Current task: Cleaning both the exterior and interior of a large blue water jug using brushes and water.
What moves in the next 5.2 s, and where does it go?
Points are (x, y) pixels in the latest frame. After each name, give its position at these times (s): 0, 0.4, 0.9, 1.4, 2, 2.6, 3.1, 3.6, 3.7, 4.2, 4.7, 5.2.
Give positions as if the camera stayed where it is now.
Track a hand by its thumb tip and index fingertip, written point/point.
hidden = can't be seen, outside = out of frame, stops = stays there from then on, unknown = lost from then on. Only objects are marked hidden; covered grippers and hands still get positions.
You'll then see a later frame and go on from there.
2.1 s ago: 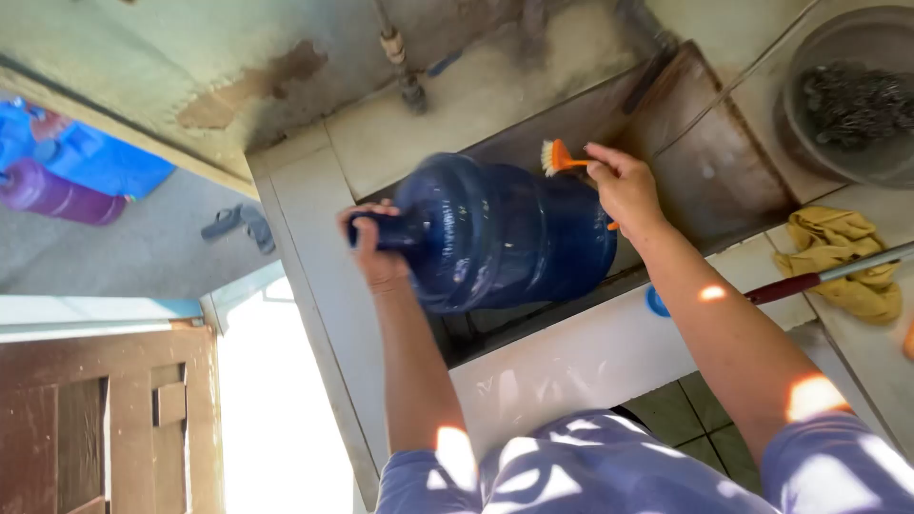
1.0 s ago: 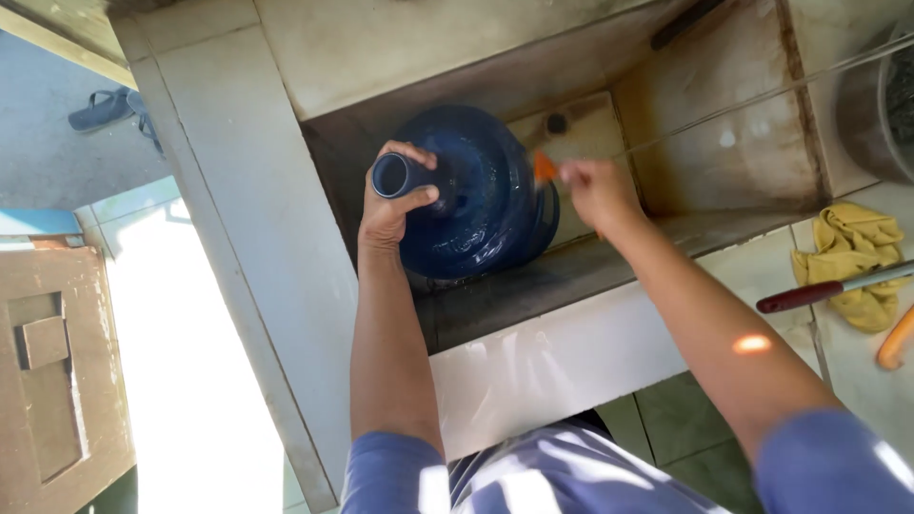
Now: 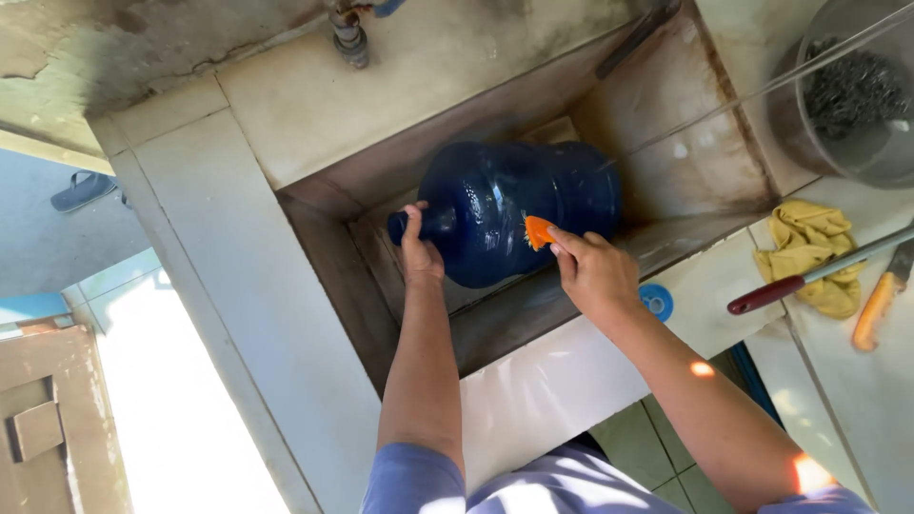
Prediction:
large blue water jug: (511, 211) (502, 222) (496, 216) (494, 226) (504, 237) (512, 227) stops
small orange scrub brush: (544, 233) (540, 191) (526, 196) (539, 207) (509, 180) (522, 155) (509, 165) (495, 192) (502, 244) (503, 225) (516, 206) (530, 191)
left hand: (412, 205)/(417, 206) (382, 226)/(390, 234) (361, 229)/(369, 240) (365, 240)/(371, 246) (376, 248)/(384, 255) (368, 255)/(378, 263) (369, 248)/(382, 255) (377, 245)/(388, 254) (377, 246)/(384, 252) (385, 230)/(391, 240) (381, 240)/(393, 247) (387, 239)/(391, 247)
right hand: (555, 245)/(550, 228) (554, 195)/(547, 190) (544, 202)/(535, 192) (552, 205)/(544, 199) (521, 180)/(515, 179) (535, 167)/(526, 160) (524, 173)/(516, 165) (512, 209)/(503, 199) (519, 263)/(507, 249) (522, 244)/(510, 231) (533, 224)/(528, 214) (542, 202)/(540, 198)

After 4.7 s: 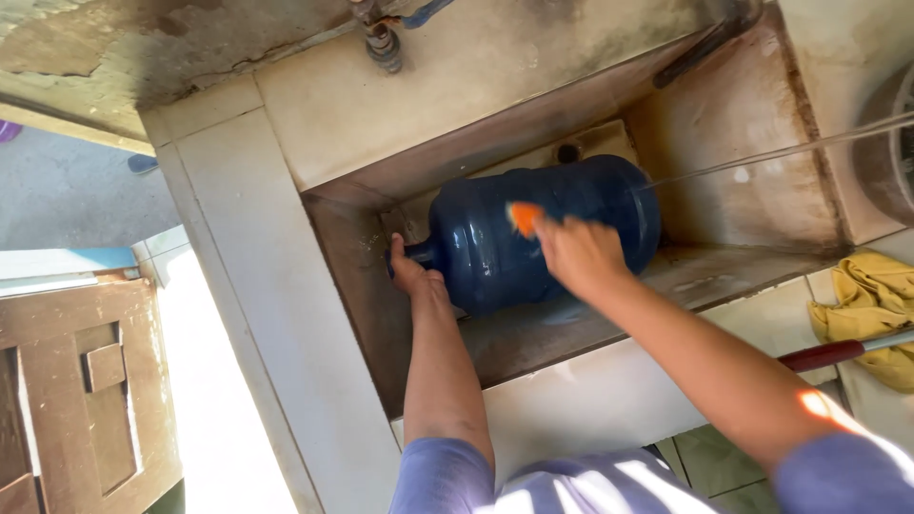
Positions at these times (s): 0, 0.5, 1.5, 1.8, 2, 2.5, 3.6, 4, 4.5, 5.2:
small orange scrub brush: (530, 220) (546, 206) (559, 184) (563, 208) (559, 203) (541, 231) (514, 170) (503, 196) (535, 216) (555, 187)
left hand: (393, 236)/(405, 244) (399, 236)/(403, 244) (398, 243)/(402, 248) (392, 242)/(399, 249) (397, 246)/(400, 255) (398, 240)/(398, 245) (416, 247)/(403, 239) (404, 239)/(399, 242) (392, 245)/(392, 252) (389, 254)/(390, 257)
right hand: (545, 240)/(542, 229) (558, 219)/(556, 214) (570, 187)/(567, 189) (579, 220)/(570, 210) (571, 205)/(567, 200) (553, 244)/(551, 237) (526, 184)/(520, 176) (514, 201)/(510, 194) (546, 230)/(544, 223) (563, 194)/(562, 196)

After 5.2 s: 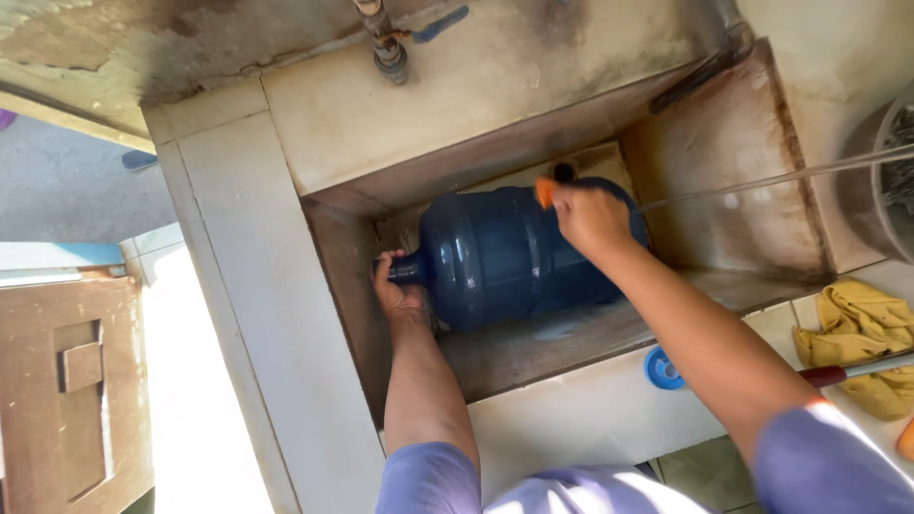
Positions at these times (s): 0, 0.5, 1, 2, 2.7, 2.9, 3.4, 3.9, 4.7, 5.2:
large blue water jug: (523, 254) (521, 245) (520, 246) (525, 253) (535, 253) (522, 260) (522, 270) (518, 267) (486, 241) (492, 247)
small orange scrub brush: (550, 194) (540, 184) (542, 173) (518, 192) (603, 193) (582, 230) (584, 220) (582, 194) (606, 276) (579, 254)
left hand: (383, 253)/(383, 257) (391, 244)/(398, 248) (399, 247)/(387, 241) (388, 248)/(395, 253) (507, 268)/(479, 208) (570, 288)/(517, 205) (559, 310)/(515, 219) (555, 304)/(509, 215) (568, 273)/(505, 192) (562, 274)/(504, 186)
right hand: (558, 200)/(556, 203) (547, 191)/(543, 185) (551, 173)/(547, 168) (526, 187)/(526, 191) (612, 206)/(604, 203) (605, 243)/(589, 236) (602, 224)/(603, 222) (596, 199)/(592, 199) (620, 289)/(623, 249) (617, 264)/(585, 249)

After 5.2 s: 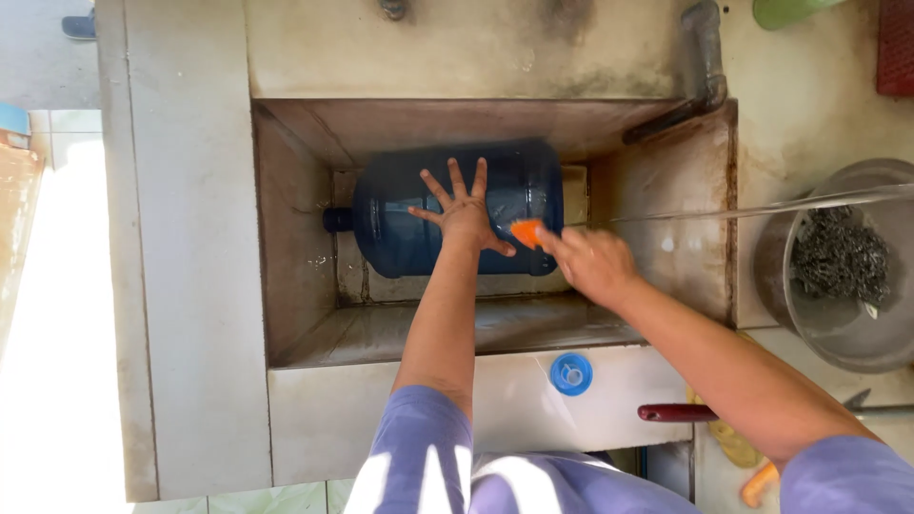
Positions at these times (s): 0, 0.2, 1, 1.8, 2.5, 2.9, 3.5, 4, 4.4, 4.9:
large blue water jug: (454, 208) (450, 212) (479, 224) (479, 216) (484, 216) (484, 216) (492, 218) (475, 215) (484, 215) (483, 216)
small orange scrub brush: (533, 234) (527, 155) (556, 197) (509, 241) (571, 169) (571, 211) (594, 185) (558, 220) (574, 241) (578, 240)
left hand: (513, 252)/(482, 152) (509, 257)/(480, 159) (488, 264)/(468, 162) (493, 265)/(474, 164) (496, 269)/(475, 168) (493, 270)/(473, 169) (448, 222)/(374, 197) (532, 263)/(501, 169) (532, 278)/(521, 180) (532, 279)/(520, 182)
right hand: (565, 253)/(539, 230) (534, 166)/(535, 140) (562, 204)/(560, 191) (518, 248)/(515, 230) (573, 179)/(574, 171) (582, 220)/(582, 206) (588, 215)/(593, 215) (573, 242)/(566, 223) (589, 251)/(584, 237) (593, 248)/(587, 233)

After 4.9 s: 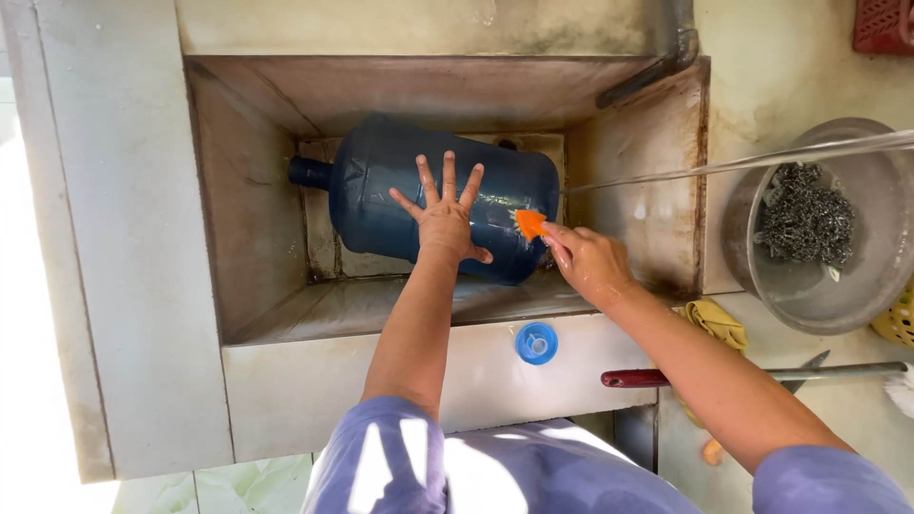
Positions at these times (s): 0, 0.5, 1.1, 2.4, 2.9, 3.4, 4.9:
small orange scrub brush: (536, 226) (526, 230) (493, 167) (565, 161) (542, 211) (518, 178) (525, 171)
left hand: (490, 266)/(478, 165) (489, 268)/(474, 164) (492, 264)/(469, 157) (404, 169)/(330, 160) (478, 252)/(438, 152) (480, 258)/(451, 157) (480, 262)/(455, 159)
right hand: (550, 234)/(544, 219) (544, 236)/(536, 222) (509, 177)/(503, 166) (545, 178)/(569, 179) (551, 231)/(565, 206) (526, 188)/(526, 173) (532, 181)/(533, 166)

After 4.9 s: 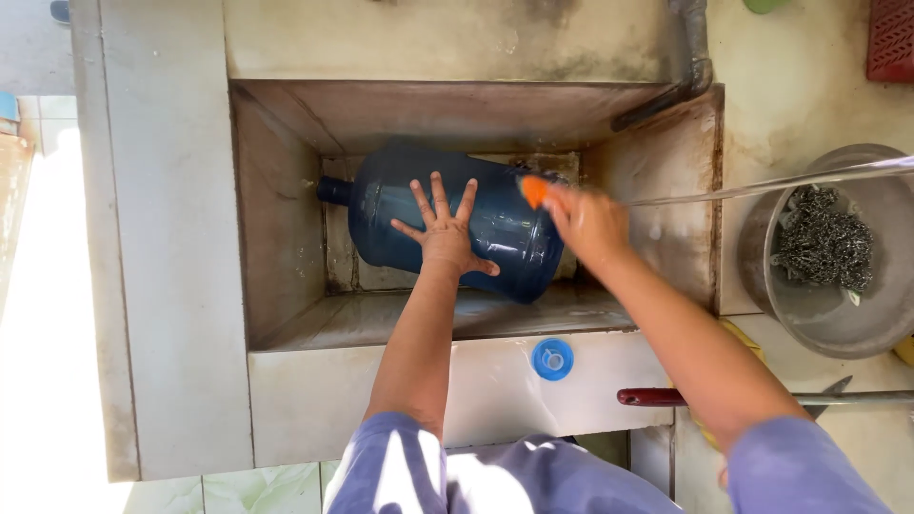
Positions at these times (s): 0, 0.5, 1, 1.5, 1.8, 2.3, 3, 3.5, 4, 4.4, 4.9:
large blue water jug: (453, 220) (469, 236) (450, 219) (450, 227) (456, 222) (459, 220) (460, 219) (464, 221) (490, 220) stops
small orange scrub brush: (540, 193) (570, 183) (557, 218) (558, 182) (550, 212) (549, 203) (551, 199) (537, 217) (574, 210) (571, 182) (551, 185)
left hand: (495, 279)/(472, 181) (422, 192)/(373, 168) (514, 259)/(472, 180) (516, 272)/(490, 185) (510, 274)/(489, 186) (509, 271)/(490, 185) (513, 271)/(487, 183) (530, 277)/(505, 189) (502, 276)/(497, 183) (496, 279)/(500, 194) (502, 280)/(507, 198)
right hand: (547, 202)/(548, 188) (557, 197)/(583, 189) (564, 236)/(564, 229) (561, 188)/(563, 176) (559, 222)/(563, 206) (557, 213)/(563, 197) (555, 208)/(557, 194) (542, 232)/(541, 214) (578, 215)/(583, 206) (574, 187)/(578, 182) (557, 190)/(561, 188)

